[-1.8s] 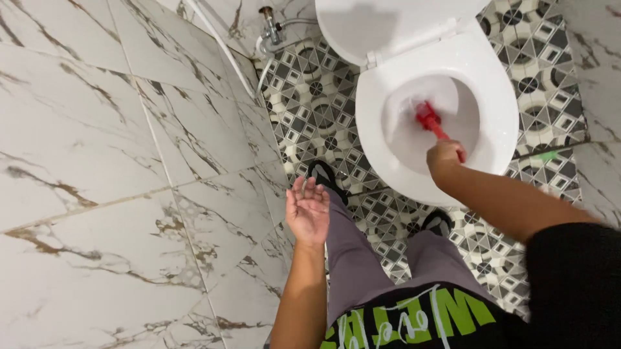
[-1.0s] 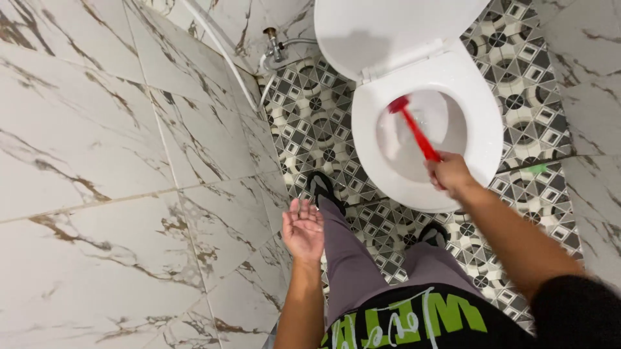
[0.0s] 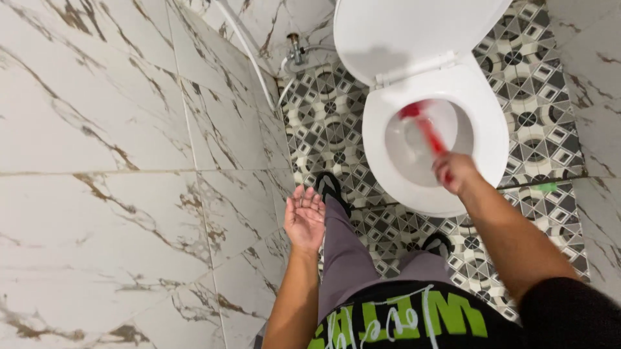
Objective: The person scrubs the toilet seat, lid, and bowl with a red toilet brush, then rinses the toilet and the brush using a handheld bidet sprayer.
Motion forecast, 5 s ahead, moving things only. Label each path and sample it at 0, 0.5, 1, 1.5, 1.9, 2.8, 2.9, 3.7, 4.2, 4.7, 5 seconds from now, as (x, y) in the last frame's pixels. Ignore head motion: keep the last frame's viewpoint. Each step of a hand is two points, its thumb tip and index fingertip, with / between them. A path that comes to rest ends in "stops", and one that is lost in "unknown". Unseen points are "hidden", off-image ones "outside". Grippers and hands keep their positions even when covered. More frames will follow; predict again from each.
red toilet brush: (430, 136) (453, 163) (416, 167) (421, 177) (454, 178) (408, 177) (401, 186) (370, 168) (384, 190) (398, 215) (393, 214)
left hand: (288, 198)/(300, 189) (283, 199)/(295, 188) (279, 206)/(294, 193) (262, 200)/(276, 188) (244, 149)/(255, 139) (332, 15)/(342, 19) (346, 12)/(353, 6) (298, 50)/(299, 44) (261, 93)/(261, 83) (297, 146)/(300, 138) (338, 229)/(340, 209)
right hand: (431, 188)/(430, 182) (480, 189)/(476, 177) (445, 184)/(434, 174) (435, 198)/(446, 195) (466, 215)/(471, 206) (407, 201)/(409, 194) (405, 212)/(406, 198) (372, 184)/(369, 178) (387, 214)/(385, 207) (413, 240)/(407, 232) (398, 243)/(403, 219)

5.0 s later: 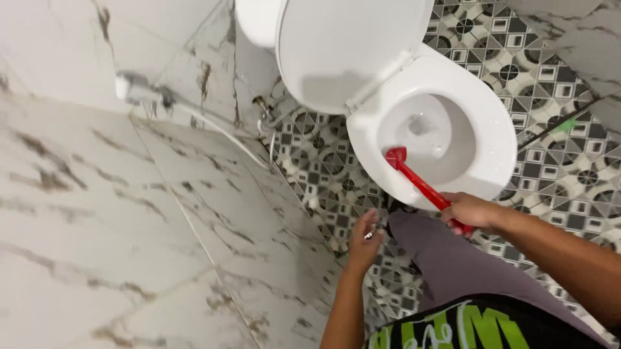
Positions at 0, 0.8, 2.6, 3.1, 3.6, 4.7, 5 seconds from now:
red toilet brush: (427, 190) (393, 164) (404, 153) (405, 155) (409, 161) (531, 156) (461, 181)
left hand: (380, 227)/(373, 208) (405, 175)/(400, 167) (428, 172)/(419, 169) (432, 172)/(424, 169) (444, 175)/(435, 172) (487, 303)/(469, 295) outside
right hand: (446, 216)/(439, 191) (404, 43)/(402, 44) unknown

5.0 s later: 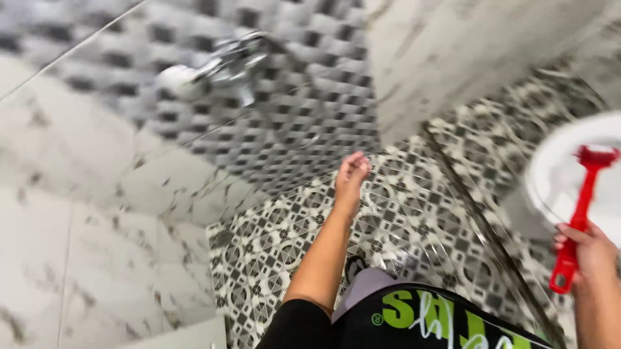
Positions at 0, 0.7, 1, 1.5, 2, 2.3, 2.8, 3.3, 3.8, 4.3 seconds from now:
red toilet brush: (580, 215) (450, 177) (420, 163) (412, 87) (570, 163) (586, 180) (528, 208) (616, 161) outside outside
chrome handheld shower head with hose: (189, 80) (189, 80) (189, 54) (332, 25) (551, 109) (609, 132) outside outside outside outside
chrome faucet lever: (238, 50) (238, 50) (238, 50) (238, 50) (215, 58) (219, 71) (191, 69) stops
left hand: (362, 165)/(360, 154) (207, 95)/(224, 88) (205, 65)/(211, 66) (318, 67)/(315, 47) (274, 81)/(271, 74) (248, 50)/(250, 41) (507, 206)/(545, 178) (544, 216)/(551, 209) (568, 194)/(571, 183) (548, 210)/(550, 199)
right hand: (559, 225)/(567, 217) (418, 171)/(423, 161) (375, 156)/(377, 147) (315, 97)/(345, 62) (473, 128)/(483, 136) (514, 149)/(519, 154) (540, 179)/(542, 183) outside/(610, 208) outside outside

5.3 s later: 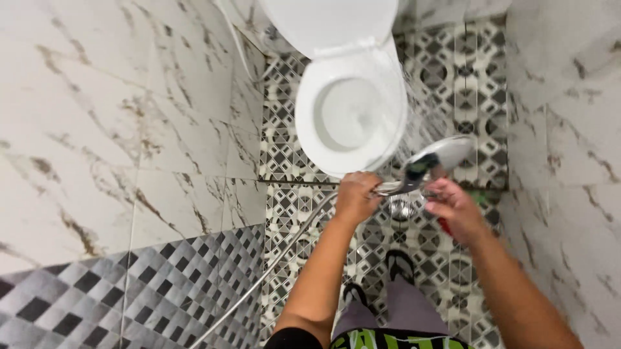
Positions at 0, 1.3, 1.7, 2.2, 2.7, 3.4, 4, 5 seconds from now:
red toilet brush: (444, 223) (404, 233) stops
chrome handheld shower head with hose: (434, 161) (496, 117) (547, 61) (555, 129) (507, 251) (416, 262) (503, 304) (559, 308)
left hand: (379, 197)/(379, 182) (372, 97)/(382, 105) (324, 195)/(333, 177) (257, 267)/(256, 263) (244, 334)/(241, 322) outside/(224, 340) outside outside
right hand: (433, 204)/(432, 189) (427, 166)/(463, 145) (498, 90)/(544, 79) (550, 125)/(568, 133) (470, 279)/(487, 296) (416, 298)/(427, 310) (478, 329)/(486, 338) (495, 312)/(516, 324)

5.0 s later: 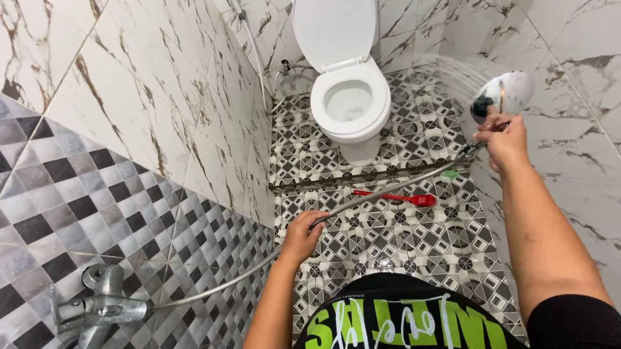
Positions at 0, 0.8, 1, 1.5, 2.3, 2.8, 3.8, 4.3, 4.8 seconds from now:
chrome handheld shower head with hose: (501, 100) (407, 118) (381, 108) (362, 95) (477, 99) (534, 84) (441, 103) (467, 41) hidden
chrome faucet lever: (66, 310) (66, 310) (66, 310) (66, 310) (66, 310) (66, 310) (66, 310) (66, 310) (111, 281)
left hand: (323, 225)/(326, 215) (286, 247)/(286, 239) (286, 252)/(286, 245) (281, 252)/(285, 246) (303, 238)/(308, 233) (323, 232)/(324, 222) (305, 247)/(305, 236) (295, 250)/(283, 227) (154, 241)/(94, 246)
right hand: (474, 137)/(486, 129) (408, 153)/(412, 147) (381, 141)/(391, 128) (365, 129)/(378, 110) (453, 131)/(472, 118) (496, 117)/(511, 114) (428, 136)/(439, 126) (433, 82)/(453, 74) (382, 119)/(393, 101)

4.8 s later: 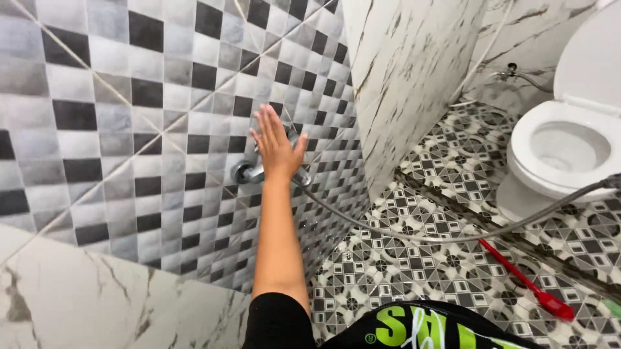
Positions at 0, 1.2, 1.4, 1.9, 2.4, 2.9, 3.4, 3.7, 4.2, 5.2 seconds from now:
chrome handheld shower head with hose: hidden outside outside (524, 42) (492, 63) (485, 78) (519, 72) (534, 42) (514, 44) hidden
white toilet lid: (594, 58) (594, 58) (594, 58) (597, 18) (591, 38) (535, 119) (561, 100) (575, 89) (569, 94) (548, 31)
chrome faucet lever: (272, 145) hidden hidden hidden hidden hidden hidden hidden hidden (263, 129)
left hand: (307, 136)/(272, 109) (514, 82)/(534, 34) (552, 57)/(557, 30) (520, 76)/(504, 78) (499, 90)/(478, 92) (486, 106)/(468, 107) (503, 102)/(483, 102) (511, 80)/(497, 79) (491, 80)/(478, 80) (432, 94)/(437, 80)
right hand: (590, 177)/outside (586, 24)/outside (588, 16)/(605, 12) outside outside (531, 164)/(526, 158) (550, 131)/(546, 129) (565, 118)/(566, 114) (500, 153)/(500, 143) unknown

